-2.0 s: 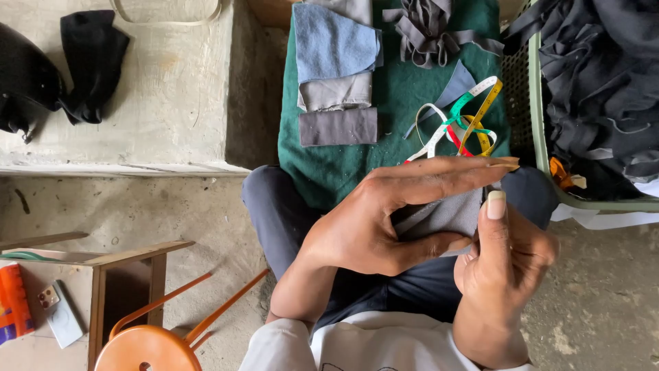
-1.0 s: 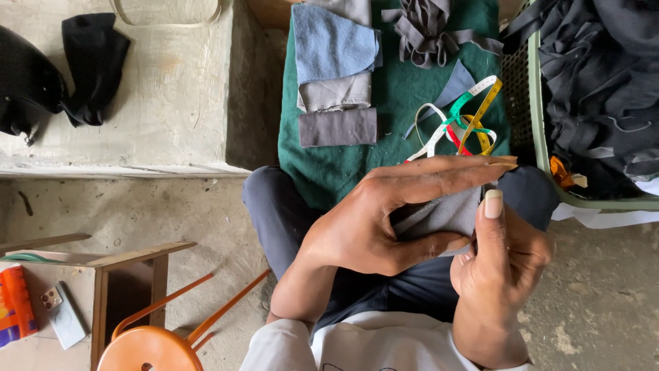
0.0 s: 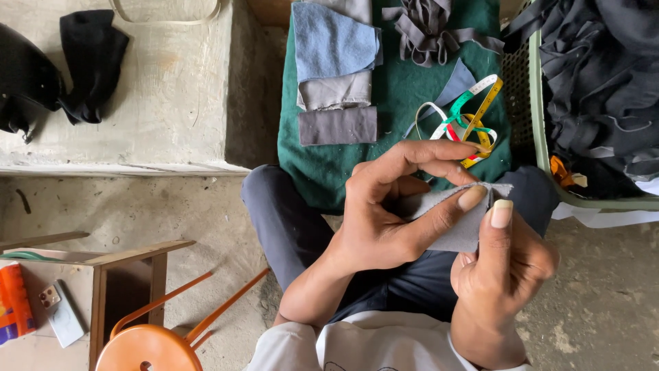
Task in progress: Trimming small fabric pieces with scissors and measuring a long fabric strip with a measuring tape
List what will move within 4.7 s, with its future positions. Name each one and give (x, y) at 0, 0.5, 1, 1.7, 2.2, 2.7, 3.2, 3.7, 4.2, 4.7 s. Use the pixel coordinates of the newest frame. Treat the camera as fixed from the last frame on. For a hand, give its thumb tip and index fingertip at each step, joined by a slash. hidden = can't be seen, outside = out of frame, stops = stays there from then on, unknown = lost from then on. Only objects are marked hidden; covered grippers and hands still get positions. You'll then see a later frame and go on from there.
light grey fabric piece: (455, 222) (455, 223) (455, 224) (458, 225) (457, 226) (457, 227) (458, 230) (460, 234) (461, 237) (453, 232)
small metal thread snips: (489, 204) (490, 205) (492, 206) (493, 208) (492, 208) (491, 210) (492, 214) (494, 217) (493, 219) (498, 220)
left hand: (474, 196)/(470, 156) (476, 197)/(469, 157) (480, 199)/(469, 156) (480, 199)/(468, 159) (479, 200)/(464, 161) (477, 199)/(461, 162) (480, 205)/(466, 164) (483, 208)/(470, 169) (485, 209)/(467, 173) (478, 206)/(459, 174)
right hand: (500, 207)/(482, 260) (502, 205)/(478, 253) (500, 207)/(481, 259) (502, 206)/(482, 258) (505, 208)/(485, 265) (502, 210)/(483, 265) (505, 208)/(485, 264) (506, 211)/(486, 270) (507, 214)/(487, 273) (518, 213)/(499, 267)

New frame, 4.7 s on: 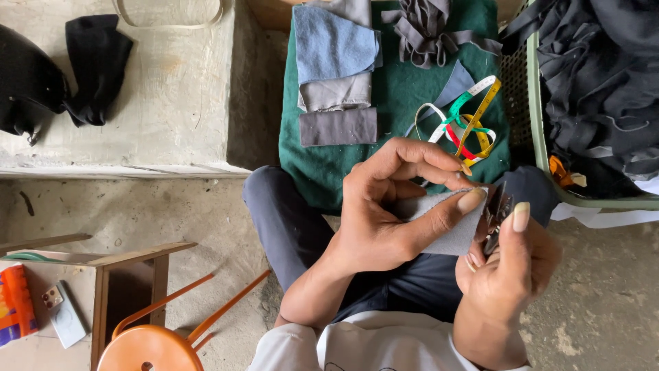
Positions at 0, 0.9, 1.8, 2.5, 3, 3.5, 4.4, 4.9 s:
light grey fabric piece: (449, 226) (426, 204) (415, 196) (425, 195) (425, 196) (426, 196) (432, 197) (437, 203)
small metal thread snips: (495, 216) (508, 212) (483, 211) (475, 206) (476, 204) (478, 201) (484, 201) (488, 201)
left hand: (472, 200)/(454, 169) (438, 204)/(422, 182) (443, 205)/(433, 174) (456, 209)/(448, 168) (455, 210)/(449, 168) (459, 212)/(449, 169) (460, 210)/(454, 168) (461, 204)/(457, 170)
right hand: (514, 209)/(496, 263) (469, 200)/(475, 201) (504, 211)/(461, 204) (482, 204)/(467, 249) (484, 203)/(470, 253) (490, 202)/(470, 248) (490, 203)/(469, 250) (496, 204)/(479, 258)

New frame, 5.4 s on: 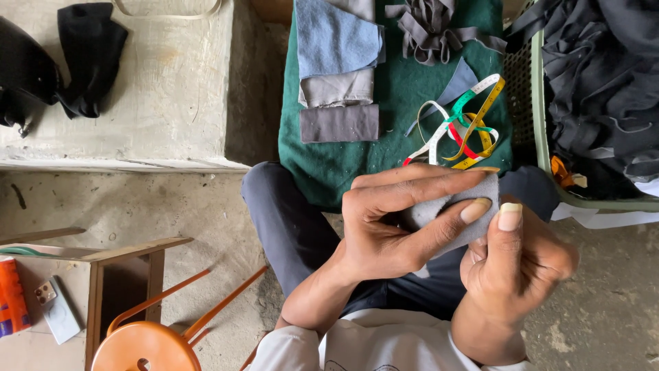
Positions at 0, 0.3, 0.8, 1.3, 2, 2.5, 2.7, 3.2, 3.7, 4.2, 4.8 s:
small metal thread snips: (499, 208) (498, 209) (493, 224) (498, 224) (522, 216) (495, 212) (494, 212) (500, 206) hidden hidden hidden
left hand: (477, 215)/(474, 177) (471, 210)/(468, 175) (474, 231)/(456, 164) (469, 239)/(461, 173) (470, 238)/(469, 180) (473, 231)/(470, 176) (474, 231)/(472, 176) (479, 232)/(480, 177) (484, 236)/(484, 179) (483, 233)/(488, 182) (487, 235)/(489, 181)
right hand: (509, 209)/(484, 258) (510, 210)/(481, 253) (504, 225)/(497, 266) (517, 222)/(512, 265) (550, 221)/(511, 211) (505, 201)/(479, 254) (508, 205)/(493, 246) (514, 202)/(496, 258) (521, 200)/(501, 262) (525, 200)/(497, 261) (526, 200)/(494, 253)

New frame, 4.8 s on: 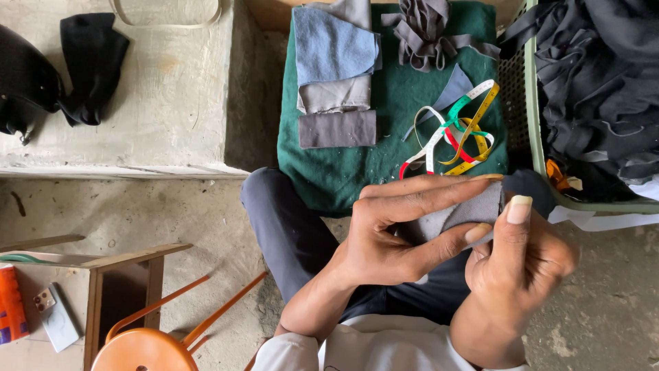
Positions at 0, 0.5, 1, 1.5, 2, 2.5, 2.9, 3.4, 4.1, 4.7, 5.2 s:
right hand: (520, 202)/(490, 255) (515, 199)/(488, 255) (518, 198)/(490, 253) (518, 197)/(498, 255) (516, 196)/(490, 250) (520, 197)/(498, 257) (516, 196)/(496, 255) (518, 197)/(499, 257) (512, 196)/(497, 258) (519, 195)/(500, 257) (510, 193)/(499, 256)

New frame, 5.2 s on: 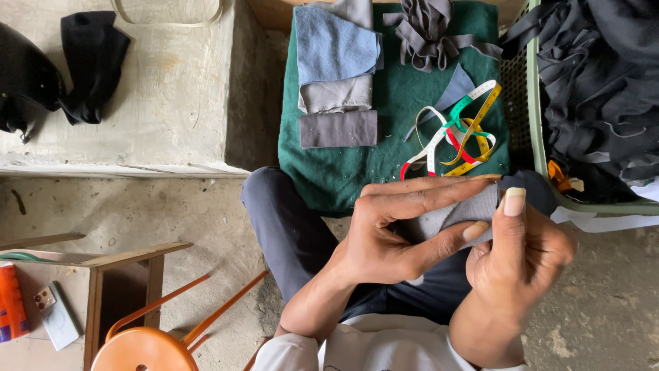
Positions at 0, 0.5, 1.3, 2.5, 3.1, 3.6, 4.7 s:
light grey fabric piece: (456, 213) (454, 212) (426, 198) (418, 196) (433, 185) (417, 190) (471, 184)
small metal thread snips: (498, 201) (504, 209) (494, 220) (514, 178) (570, 168) (541, 196) (585, 199)
left hand: (479, 235)/(482, 183) (477, 230)/(483, 181) (448, 215)/(446, 161) (403, 202)/(414, 174) (363, 163)/(333, 192) (342, 135)/(382, 162) (312, 137)/(312, 182)
right hand: (513, 194)/(502, 257) (532, 195)/(494, 248) (459, 227)/(459, 204) (475, 172)/(474, 181) (535, 161)/(534, 188) (510, 193)/(505, 207) (550, 190)/(573, 205)

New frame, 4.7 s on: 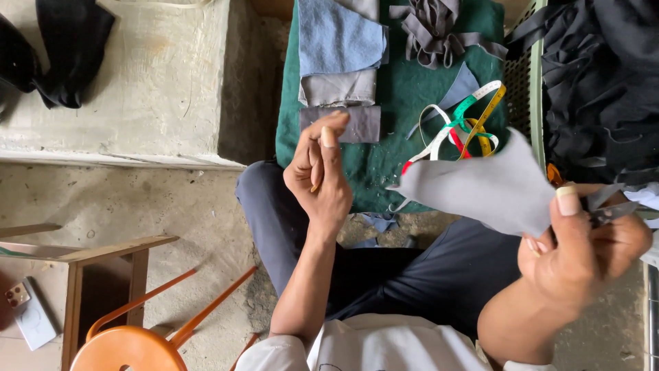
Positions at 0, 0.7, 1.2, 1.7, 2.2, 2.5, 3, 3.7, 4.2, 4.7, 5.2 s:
light grey fabric piece: (484, 189) (462, 180) (398, 43) (351, 158) (353, 158) (352, 152) (352, 153) (349, 156) (350, 156) (346, 138) (347, 147)
small metal thread snips: (602, 208) (600, 105) (487, 156) (435, 179) (402, 128) (393, 113) (397, 116) (396, 112) (395, 111) (405, 96) (405, 145)
left hand: (326, 135)/(322, 183) (414, 166)/(412, 174) (312, 13)/(258, 69) (347, 209)/(343, 212) (320, 156)/(327, 171) (319, 143)/(320, 151) (317, 145)/(311, 145) (311, 183)/(296, 176) (319, 144)/(309, 126) (310, 126)/(309, 121) (318, 168)/(317, 167)
right hand: (567, 198)/(588, 214) (561, 121)/(547, 121) outside/(561, 30) (420, 179)/(420, 183) (389, 129)/(392, 132) (386, 115)/(387, 116) (379, 124)/(390, 112) (381, 125)/(389, 117) (387, 121)/(389, 115) (391, 105)/(394, 101) (395, 151)/(396, 143)

